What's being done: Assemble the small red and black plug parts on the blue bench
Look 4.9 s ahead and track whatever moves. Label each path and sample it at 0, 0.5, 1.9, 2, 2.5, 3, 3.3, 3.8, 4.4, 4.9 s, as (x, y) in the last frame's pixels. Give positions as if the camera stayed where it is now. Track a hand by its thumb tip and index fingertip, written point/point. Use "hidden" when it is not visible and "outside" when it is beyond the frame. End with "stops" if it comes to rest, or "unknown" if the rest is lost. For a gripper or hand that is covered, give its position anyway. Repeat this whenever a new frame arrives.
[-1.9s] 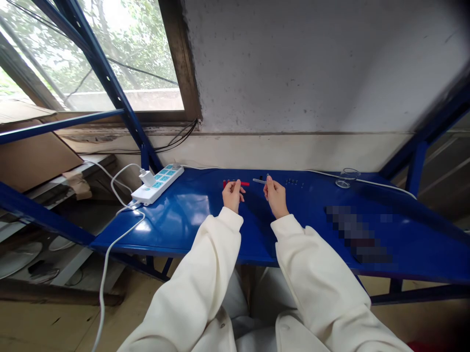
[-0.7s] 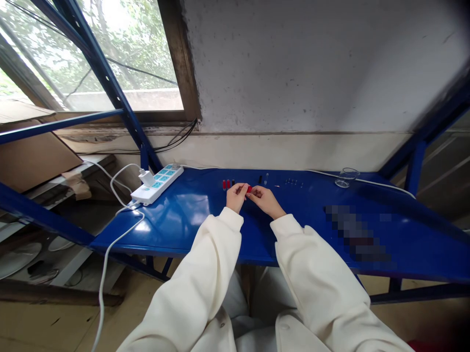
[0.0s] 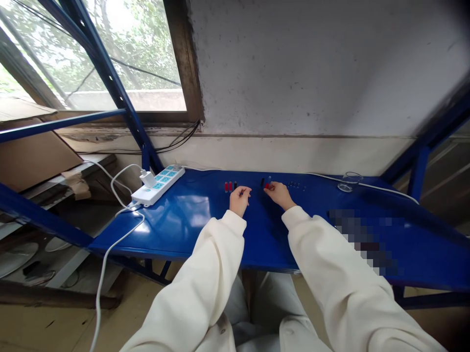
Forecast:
small black plug part: (235, 185) (235, 185) (235, 185) (235, 185) (235, 185) (235, 185) (237, 186) (243, 183) (253, 186) (258, 187)
left hand: (249, 190)/(251, 191) (251, 191)/(253, 192) (242, 187)/(245, 189) (238, 186)/(242, 188) (226, 185)/(231, 187) (222, 186)/(227, 189) (223, 186)/(227, 189) (229, 182)/(229, 181) (249, 185)/(247, 185) (256, 190)/(253, 189)
right hand: (266, 190)/(268, 191) (264, 187)/(266, 189) (267, 188)/(270, 190) (266, 189)/(269, 190) (273, 187)/(276, 190) (238, 194)/(240, 190) (235, 193)/(237, 190) (241, 186)/(241, 185) (259, 190)/(257, 187) (273, 182)/(271, 189)

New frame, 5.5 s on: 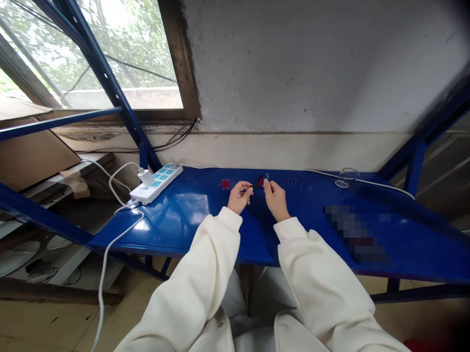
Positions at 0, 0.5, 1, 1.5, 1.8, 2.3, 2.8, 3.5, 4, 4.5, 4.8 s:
small black plug part: (254, 187) (255, 189) (252, 189) (250, 188) (249, 187) (244, 184) (238, 184) (248, 189) (249, 192) (259, 183) (266, 184)
clear plastic plug sleeve: hidden hidden hidden (256, 188) (255, 187) (252, 185) (247, 189) hidden hidden hidden hidden
left hand: (255, 188)/(251, 187) (251, 186)/(250, 190) (248, 184)/(248, 194) (246, 182)/(246, 197) (245, 181)/(246, 196) (239, 180)/(240, 190) (232, 179)/(235, 186) (245, 182)/(248, 187) (245, 183)/(246, 187) (244, 185)/(247, 188) (247, 186)/(250, 190)
right hand: (267, 182)/(266, 193) (264, 183)/(263, 194) (262, 184)/(262, 195) (261, 185)/(261, 195) (260, 186)/(259, 193) (254, 190)/(253, 184) (251, 192)/(249, 192) (250, 194)/(249, 194) (248, 196)/(246, 195) (257, 188)/(259, 190) (265, 189)/(268, 191)

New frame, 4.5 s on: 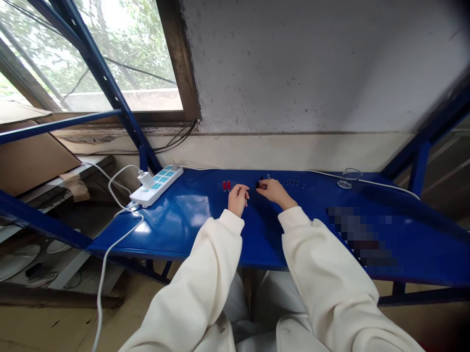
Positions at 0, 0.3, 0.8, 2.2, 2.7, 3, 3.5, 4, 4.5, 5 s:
small red plug part: (228, 185) (228, 185) (228, 185) (228, 185) (228, 185) (228, 185) (233, 187) (237, 189) (251, 191) (248, 187)
left hand: (245, 187)/(248, 190) (248, 188)/(251, 192) (248, 189)/(251, 192) (248, 190)/(251, 193) (253, 195)/(255, 198) (249, 196)/(247, 187) (235, 188)/(228, 176) (237, 189)/(239, 187) (251, 187)/(251, 187) (244, 184)/(246, 184)
right hand: (258, 190)/(261, 192) (267, 191)/(269, 193) (263, 191)/(265, 193) (268, 191)/(269, 191) (267, 190)/(269, 190) (268, 192)/(272, 192) (265, 189)/(267, 193) (264, 189)/(265, 193) (259, 188)/(257, 196) (257, 190)/(256, 188)

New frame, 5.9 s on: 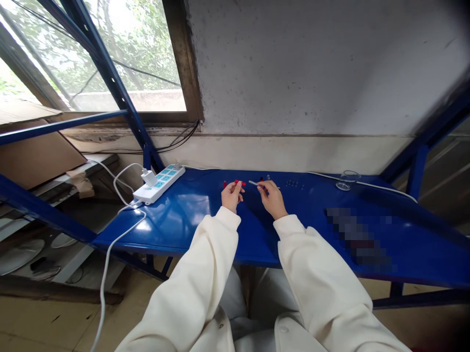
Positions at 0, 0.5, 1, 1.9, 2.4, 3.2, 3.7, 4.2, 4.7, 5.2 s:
small red plug part: (241, 184) (248, 187) (253, 191) (260, 189) stops
small red plug part: (225, 184) (225, 184) (225, 184) (225, 184) (225, 184) (224, 184) (223, 181) (247, 184) stops
clear plastic plug sleeve: (253, 183) (268, 184) (268, 190) (269, 191) (268, 191) hidden hidden hidden hidden hidden
left hand: (242, 181)/(242, 185) (250, 186)/(247, 189) (258, 193)/(255, 193) (262, 193)/(260, 194) (264, 193)/(258, 192) (231, 185)/(213, 181) (231, 179)/(225, 180) (249, 187)/(250, 184) stops
right hand: (260, 187)/(257, 184) (270, 186)/(271, 184) (267, 192)/(269, 194) (268, 193)/(270, 194) (268, 193)/(269, 194) (268, 186)/(272, 199) (256, 190)/(261, 201) (256, 191)/(253, 194) (254, 192)/(255, 189) (253, 192)/(251, 192)

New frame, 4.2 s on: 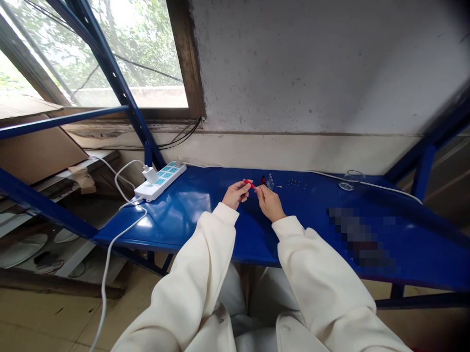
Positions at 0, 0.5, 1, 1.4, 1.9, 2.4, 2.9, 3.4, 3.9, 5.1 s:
small red plug part: (249, 182) (249, 182) (248, 181) (248, 181) (240, 178) (261, 186) (261, 190) (261, 190) (258, 191) (260, 183)
clear plastic plug sleeve: (255, 188) (255, 187) (255, 187) (254, 188) (254, 183) (269, 187) (269, 194) (269, 195) (270, 193) hidden
left hand: (251, 185)/(252, 182) (250, 184)/(251, 181) (250, 184)/(251, 182) (250, 184)/(251, 181) (242, 178)/(242, 174) (266, 190)/(264, 189) (261, 194)/(259, 195) (260, 193)/(261, 183) (258, 191)/(259, 190) (257, 184)/(255, 182)
right hand: (258, 190)/(255, 193) (255, 191)/(257, 188) (255, 191)/(252, 190) (252, 192)/(252, 191) (257, 189)/(256, 189) (270, 189)/(270, 190) (268, 196)/(270, 197) (268, 197)/(271, 198) (269, 196)/(270, 198) (267, 193)/(268, 195)

